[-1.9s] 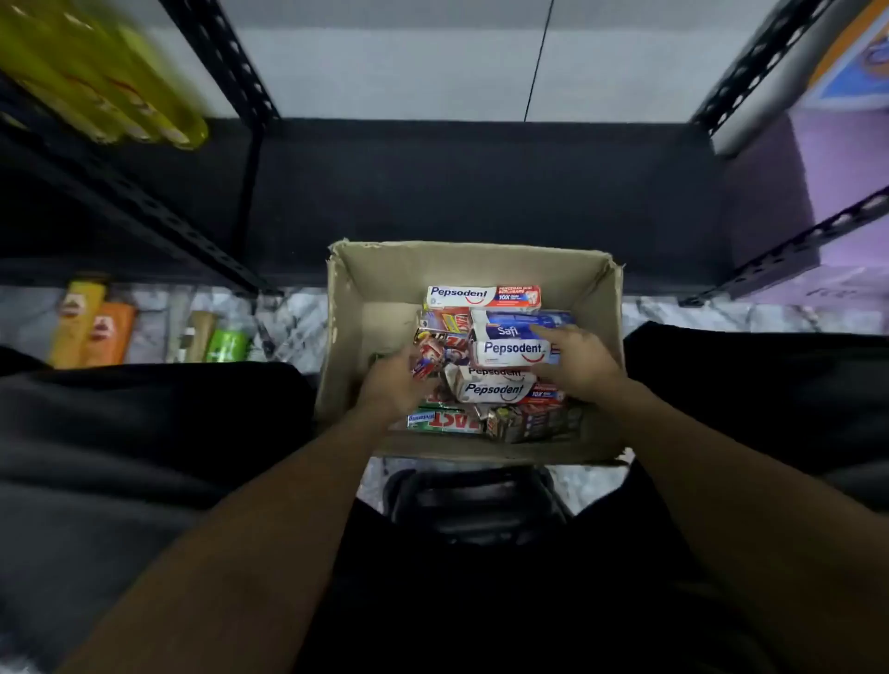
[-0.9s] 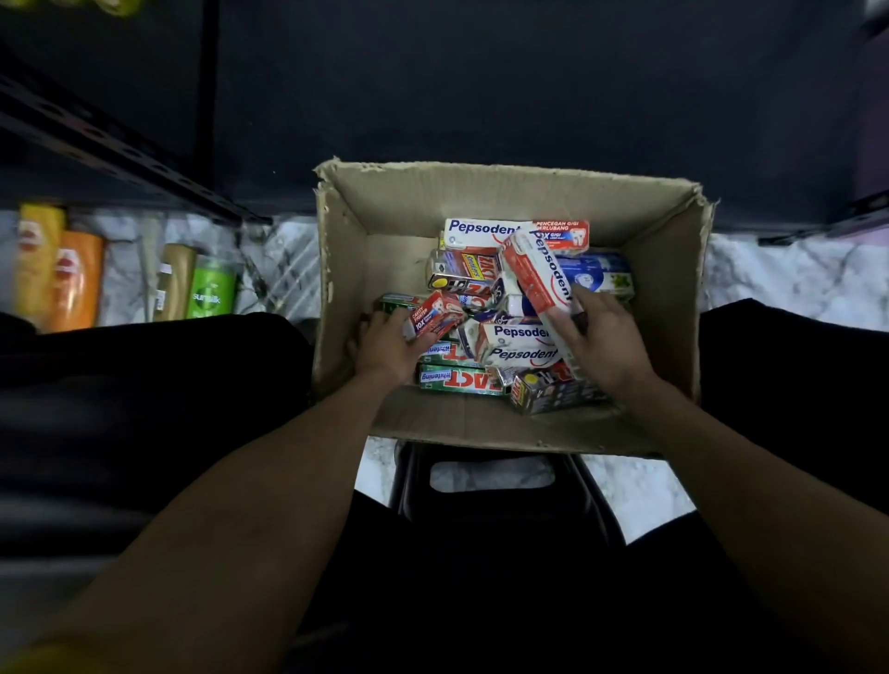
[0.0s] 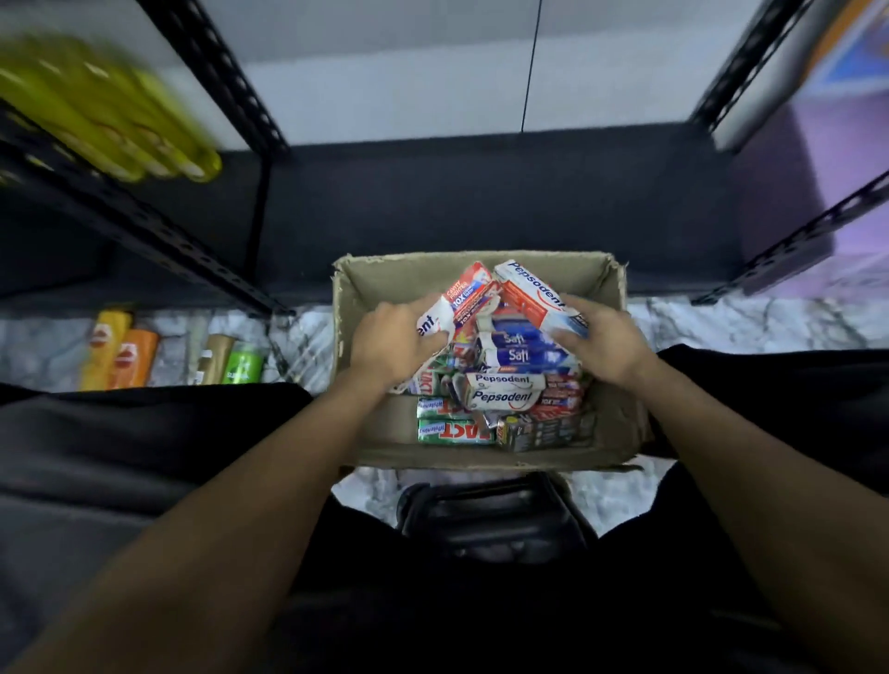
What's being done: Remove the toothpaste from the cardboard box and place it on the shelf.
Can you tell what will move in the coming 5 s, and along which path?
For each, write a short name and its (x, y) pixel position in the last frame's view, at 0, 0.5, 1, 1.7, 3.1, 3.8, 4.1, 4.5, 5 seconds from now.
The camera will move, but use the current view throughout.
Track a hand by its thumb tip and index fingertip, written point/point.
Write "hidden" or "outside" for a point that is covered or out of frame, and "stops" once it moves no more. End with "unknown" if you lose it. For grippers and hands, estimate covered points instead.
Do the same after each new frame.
white and red Pepsodent toothpaste box: (444, 317) (428, 131) hidden outside outside outside outside hidden hidden
white and red Pepsodent toothpaste box: (539, 299) (660, 115) hidden outside outside hidden hidden hidden hidden
left hand: (445, 331)/(442, 293) (439, 174)/(446, 41) unknown
right hand: (549, 329)/(555, 294) (669, 148)/(650, 75) unknown

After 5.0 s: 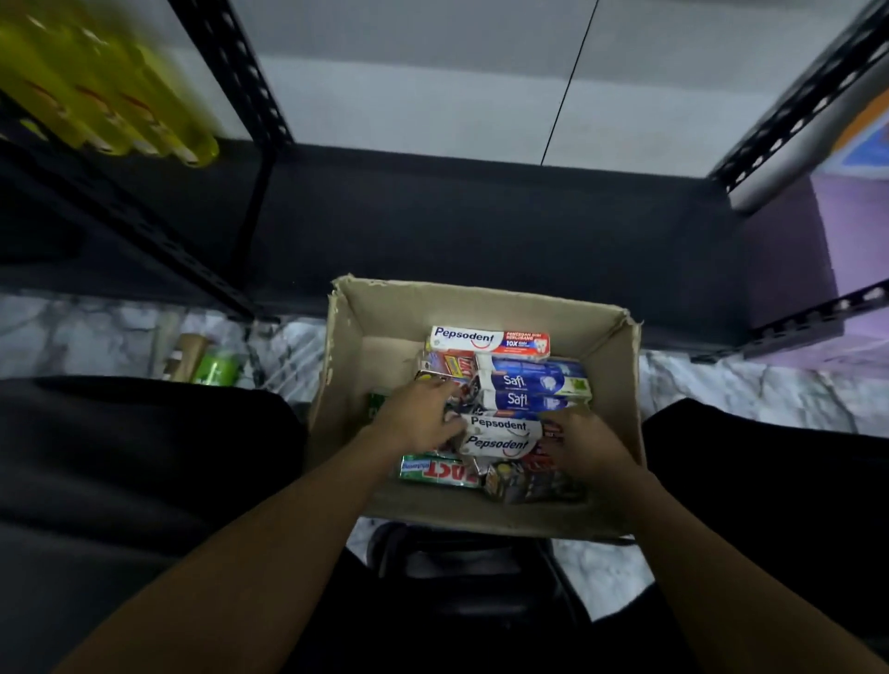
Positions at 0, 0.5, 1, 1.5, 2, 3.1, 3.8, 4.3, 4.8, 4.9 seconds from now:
blue Safi toothpaste box: (535, 384) (535, 379) (540, 382) (489, 373) (435, 369) (420, 382) (431, 394) (436, 380) (461, 248) (485, 191)
blue Safi toothpaste box: (528, 402) (529, 401) (531, 408) (515, 406) (512, 403) (517, 415) (510, 400) (515, 362) (628, 184) (704, 113)
left hand: (468, 420)/(457, 394) (504, 394)/(486, 371) (505, 388)/(484, 379) (456, 370)/(446, 360) (394, 358)/(391, 356) (406, 383)/(386, 375) (419, 423)/(406, 391) (425, 395)/(419, 360) (437, 262)/(415, 177) (456, 218)/(423, 81)
right hand: (540, 445)/(533, 420) (547, 417)/(559, 397) (550, 421)/(562, 404) (535, 419)/(537, 398) (519, 414)/(530, 382) (514, 406)/(525, 412) (517, 439)/(532, 390) (522, 403)/(541, 354) (631, 278)/(665, 166) (719, 235)/(770, 75)

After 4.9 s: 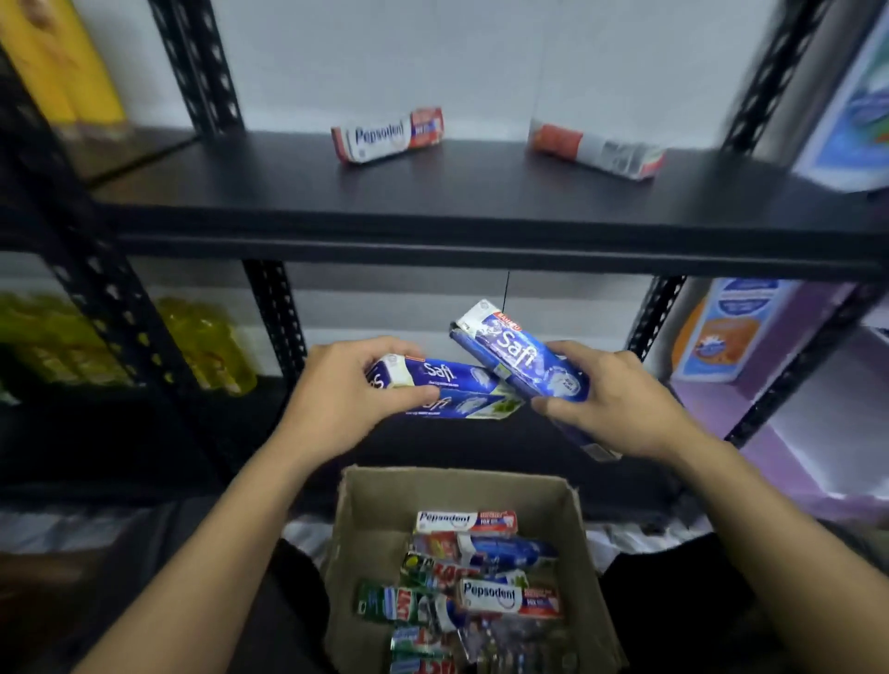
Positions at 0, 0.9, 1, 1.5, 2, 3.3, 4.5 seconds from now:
blue Safi toothpaste box: (444, 388) (497, 148) (504, 156) (511, 164) (519, 136) (523, 137) hidden
blue Safi toothpaste box: (522, 361) (757, 161) (751, 182) (745, 169) (714, 155) (729, 153) hidden
left hand: (436, 396)/(423, 358) (491, 131)/(457, 120) (499, 149)/(464, 126) (482, 191)/(491, 140) (514, 166)/(497, 123) (508, 179)/(509, 131) (434, 570)/(432, 552)
right hand: (535, 401)/(539, 350) (740, 171)/(799, 166) (753, 145)/(797, 144) (738, 219)/(748, 162) (712, 191)/(718, 151) (725, 199)/(737, 172) (518, 576)/(512, 545)

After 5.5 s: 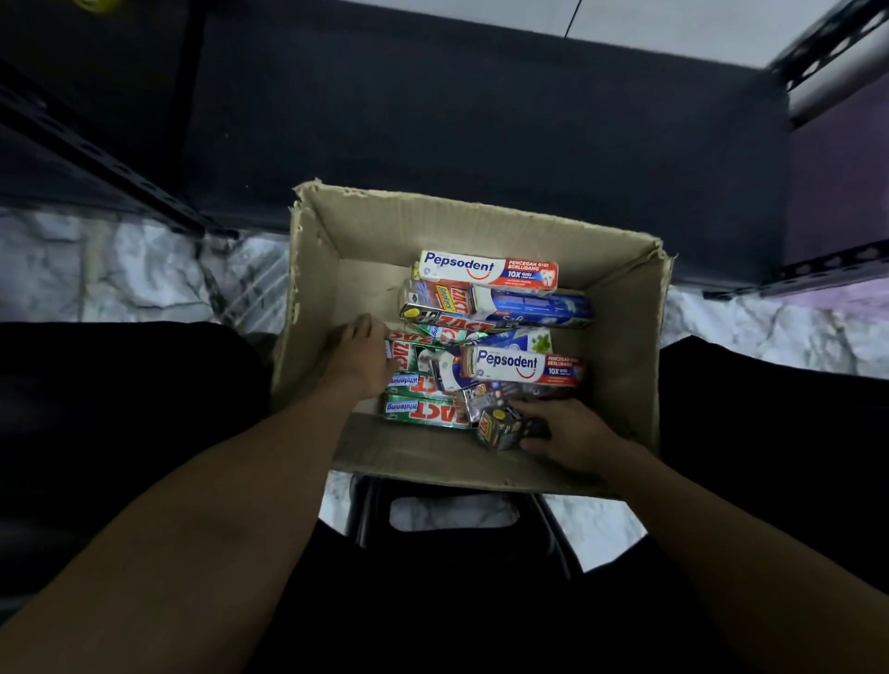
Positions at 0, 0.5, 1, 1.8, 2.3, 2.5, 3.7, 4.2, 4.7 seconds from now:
green Zact toothpaste box: (403, 354) (403, 361) (404, 365) (399, 379) (398, 377) (398, 378) (413, 283) hidden hidden
black Zact toothpaste box: (511, 427) (510, 431) (504, 438) (475, 440) (479, 396) (466, 383) (711, 190) hidden hidden
left hand: (398, 360)/(386, 329) (392, 363)/(386, 335) (403, 380)/(386, 348) (398, 419)/(374, 389) (399, 413)/(375, 382) (398, 413)/(374, 382) (377, 283)/(404, 174) unknown
right hand: (520, 445)/(512, 395) (516, 446)/(507, 403) (510, 454)/(496, 416) (467, 450)/(462, 414) (462, 369)/(469, 337) (462, 393)/(467, 341) (687, 257)/(725, 86) unknown

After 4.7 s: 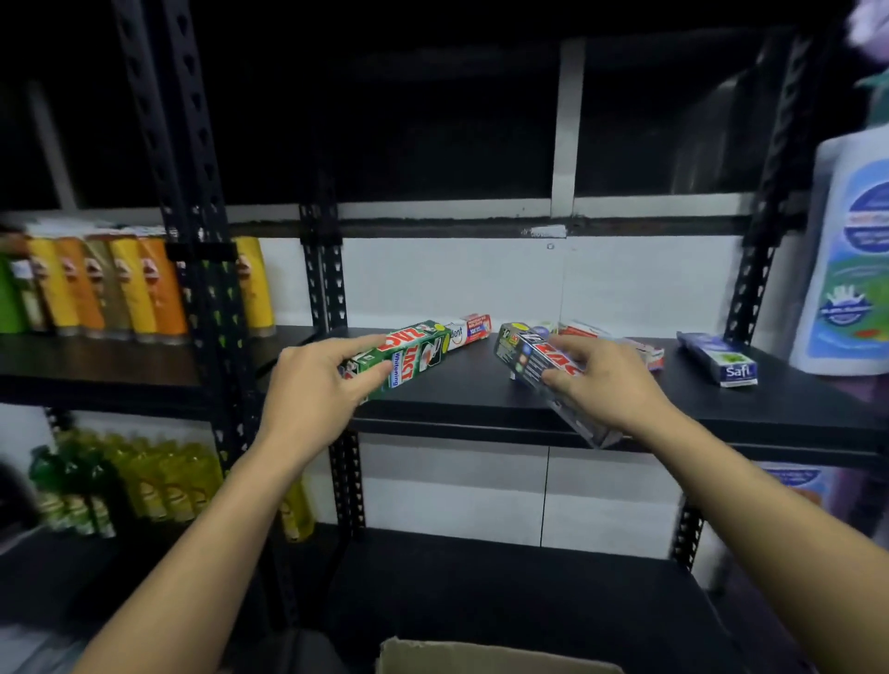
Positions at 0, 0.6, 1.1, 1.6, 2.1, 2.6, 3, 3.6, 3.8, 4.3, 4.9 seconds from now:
green Zact toothpaste box: (399, 356) (363, 357) (372, 337) stops
black Zact toothpaste box: (553, 378) (481, 380) (483, 358) (488, 343) stops
left hand: (386, 361)/(386, 337) (368, 371)/(357, 351) (368, 343)/(364, 335) (373, 346)/(355, 327) (369, 350)/(357, 331) (401, 367)/(392, 342) (453, 471)/(452, 441) outside outside outside outside
right hand: (549, 372)/(543, 338) (480, 391)/(481, 377) (479, 377)/(479, 356) (486, 358)/(487, 342) (498, 355)/(498, 340) (492, 383)/(489, 366) (503, 497)/(498, 470) outside outside outside outside

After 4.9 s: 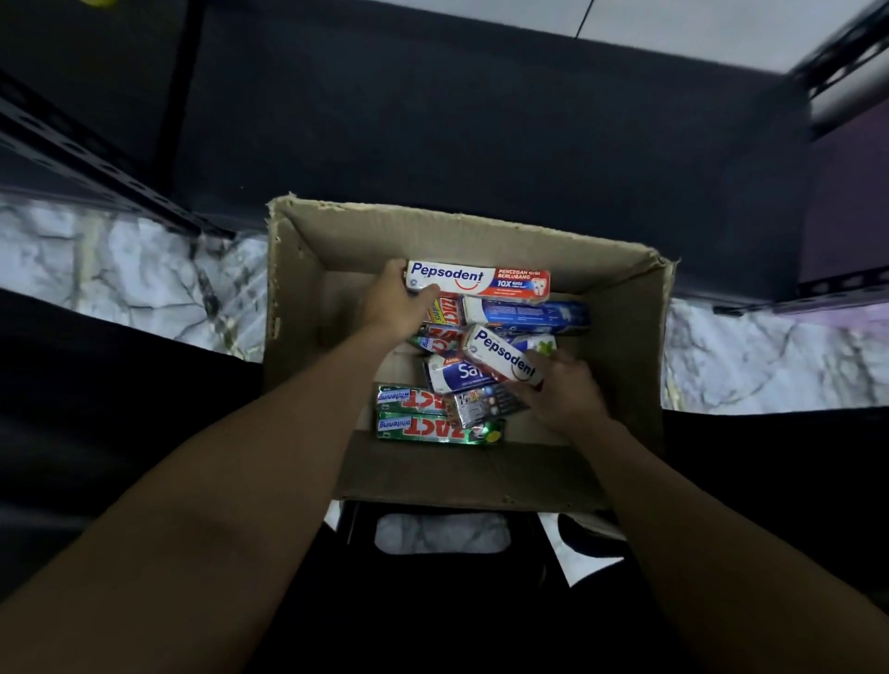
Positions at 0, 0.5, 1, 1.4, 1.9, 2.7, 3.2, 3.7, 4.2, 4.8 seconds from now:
white and red Pepsodent toothpaste box: (476, 281) (497, 283) (512, 288) (517, 316) (495, 339) (501, 289) hidden hidden hidden hidden
white and red Pepsodent toothpaste box: (504, 357) (500, 357) (502, 357) (497, 380) (550, 405) (643, 380) hidden hidden hidden hidden
left hand: (438, 286)/(417, 272) (451, 288)/(426, 266) (472, 285)/(452, 265) (484, 319)/(491, 302) (455, 333)/(464, 329) (465, 271)/(475, 247) unknown
right hand: (509, 384)/(528, 353) (504, 389)/(526, 360) (505, 387)/(525, 356) (505, 389)/(521, 356) (560, 409)/(573, 392) (633, 338)/(635, 323) outside unknown

